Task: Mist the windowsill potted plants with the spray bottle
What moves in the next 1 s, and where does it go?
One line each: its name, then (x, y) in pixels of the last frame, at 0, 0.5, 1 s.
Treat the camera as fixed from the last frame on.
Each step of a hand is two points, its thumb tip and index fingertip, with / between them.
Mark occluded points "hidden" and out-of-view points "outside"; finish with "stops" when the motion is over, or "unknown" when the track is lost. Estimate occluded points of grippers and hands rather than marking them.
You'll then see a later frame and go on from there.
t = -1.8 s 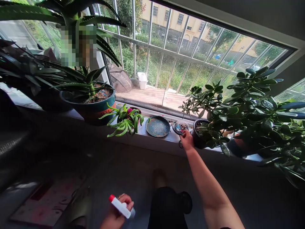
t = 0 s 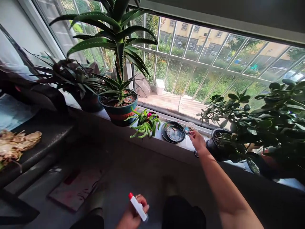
right hand: (189, 136)/(190, 135) (193, 140)/(193, 139) (186, 135)/(184, 132)

